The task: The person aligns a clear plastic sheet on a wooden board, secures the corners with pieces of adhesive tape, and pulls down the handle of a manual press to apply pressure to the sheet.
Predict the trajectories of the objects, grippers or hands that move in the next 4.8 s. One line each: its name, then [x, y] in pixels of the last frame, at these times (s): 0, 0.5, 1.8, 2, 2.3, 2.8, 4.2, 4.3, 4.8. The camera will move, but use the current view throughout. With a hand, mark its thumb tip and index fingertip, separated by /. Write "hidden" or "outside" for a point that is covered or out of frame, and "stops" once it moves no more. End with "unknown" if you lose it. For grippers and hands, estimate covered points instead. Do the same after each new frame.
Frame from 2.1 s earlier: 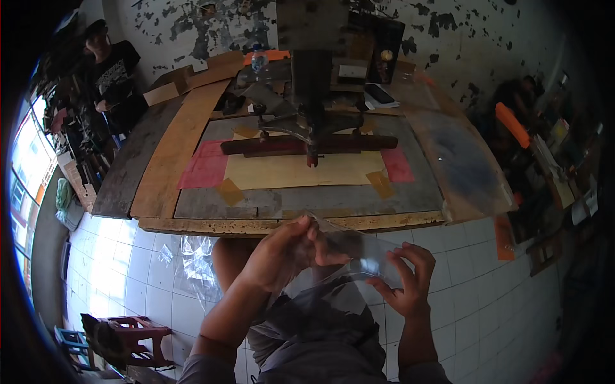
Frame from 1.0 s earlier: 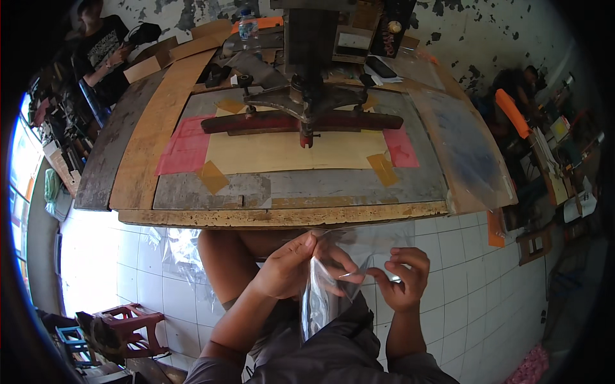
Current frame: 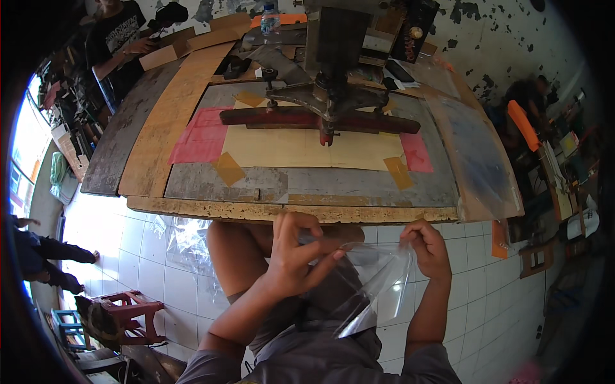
clear plastic sheet: [370, 278] [347, 281] [340, 257] [326, 250] [334, 220] [325, 207] [324, 204] [325, 205] [329, 207]
left hand: [334, 247]/[341, 238] [347, 254]/[342, 246] [341, 250]/[343, 219] [320, 228]/[320, 205] [299, 201]/[292, 193] [271, 159]/[268, 155] [262, 163]/[267, 153] [261, 161]/[268, 153] [266, 159]/[270, 153]
right hand: [409, 232]/[404, 236] [350, 267]/[358, 236] [363, 218]/[363, 213] [367, 194]/[364, 194] [385, 166]/[381, 167] [387, 154]/[387, 157] [387, 154]/[388, 160] [388, 155]/[388, 160] [391, 149]/[390, 154]

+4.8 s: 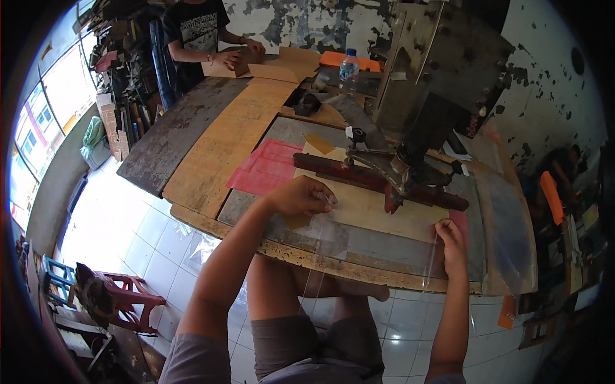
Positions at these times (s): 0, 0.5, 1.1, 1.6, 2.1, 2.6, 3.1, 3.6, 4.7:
clear plastic sheet: [375, 266] [354, 319] [351, 382] outside [350, 374] [343, 351] [421, 344] [434, 332] [425, 343]
left hand: [328, 209]/[331, 203] [263, 303]/[267, 293] [223, 353]/[221, 350] [220, 352]/[217, 345] [227, 333]/[223, 325] [253, 279]/[241, 256] [366, 370]/[359, 356] [359, 357]/[349, 346] [349, 352]/[367, 326]
right hand: [440, 222]/[437, 226] [449, 308]/[450, 305] [454, 377]/[454, 359] outside/[452, 371] outside/[448, 368] [433, 359]/[433, 345] [516, 320]/[512, 304] [534, 316]/[540, 301] [546, 329]/[553, 317]

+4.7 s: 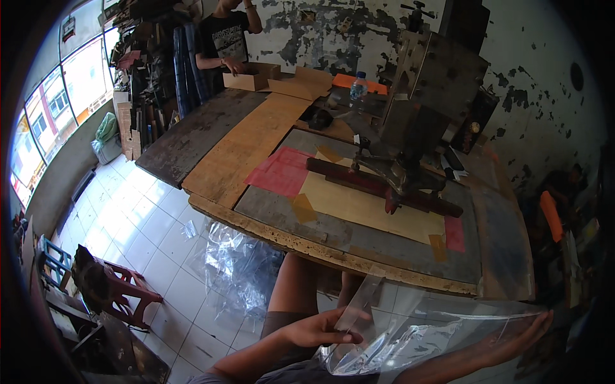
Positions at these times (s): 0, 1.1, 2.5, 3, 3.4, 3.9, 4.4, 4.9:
clear plastic sheet: [423, 331] [422, 298] [388, 322] [399, 349] [399, 341] [389, 345] [381, 336] [378, 338]
left hand: [349, 338]/[366, 316] [349, 267]/[366, 257] [361, 303]/[358, 306] [395, 324]/[396, 309] [395, 321]/[405, 303] [388, 319]/[396, 306] [358, 313]/[360, 304] [355, 316]/[360, 307]
right hand: [543, 319]/[550, 308] [506, 284]/[515, 278] [430, 332]/[438, 326] [444, 321]/[446, 316] [450, 304]/[450, 292] [400, 313]/[403, 298] [416, 304]/[418, 298] [419, 303]/[419, 300]

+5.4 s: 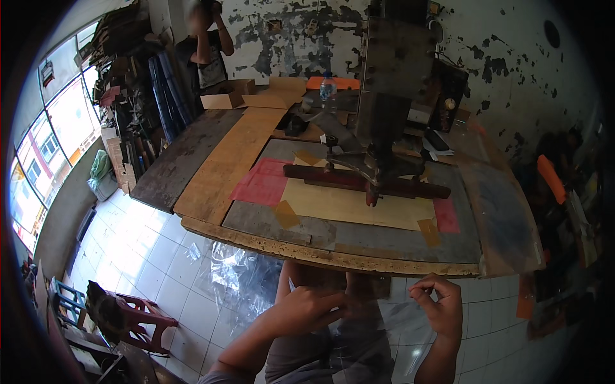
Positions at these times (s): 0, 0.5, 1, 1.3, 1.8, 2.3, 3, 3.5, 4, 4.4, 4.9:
clear plastic sheet: [375, 331] [376, 331] [381, 321] [376, 276] [368, 266] [367, 267] [370, 269] stops
left hand: [347, 316]/[353, 306] [349, 314]/[356, 303] [330, 305]/[332, 286] [322, 234]/[322, 220] [320, 225]/[317, 204] [321, 228]/[318, 209] [318, 229]/[317, 211] [318, 228]/[317, 211] [322, 229]/[322, 212] [324, 231]/[323, 213] [321, 225]/[322, 211]
right hand: [412, 293]/[412, 291] [414, 291]/[415, 289] [450, 274]/[448, 278] [445, 227]/[444, 230] [425, 222]/[423, 226] [428, 222]/[423, 228] [430, 222]/[424, 219] [422, 226]/[420, 219] [423, 229]/[424, 221] [428, 233]/[424, 226] [428, 236]/[426, 232]

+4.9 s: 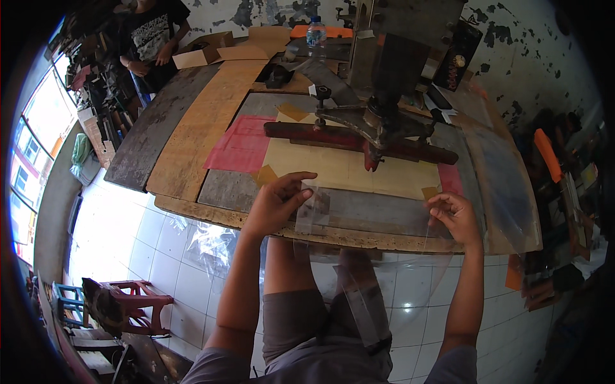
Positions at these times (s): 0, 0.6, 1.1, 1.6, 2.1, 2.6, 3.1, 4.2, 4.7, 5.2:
clear plastic sheet: [369, 250] [369, 251] [365, 254] [368, 254] [369, 254] [367, 254] [368, 253] [369, 222] [366, 215] [368, 210]
left hand: [310, 195]/[311, 177] [311, 197]/[312, 181] [308, 195]/[309, 181] [307, 194]/[308, 179] [307, 193]/[307, 178] [307, 192]/[307, 177] [309, 191]/[306, 174] [319, 186]/[323, 170] [322, 192]/[321, 169] [319, 192]/[318, 166]
right hand: [432, 208]/[430, 203] [427, 211]/[434, 213] [424, 209]/[433, 208] [430, 208]/[439, 208] [438, 204]/[450, 202] [439, 199]/[445, 197] [431, 194]/[433, 192] [421, 192]/[422, 183] [414, 195]/[420, 177] [413, 192]/[419, 174]

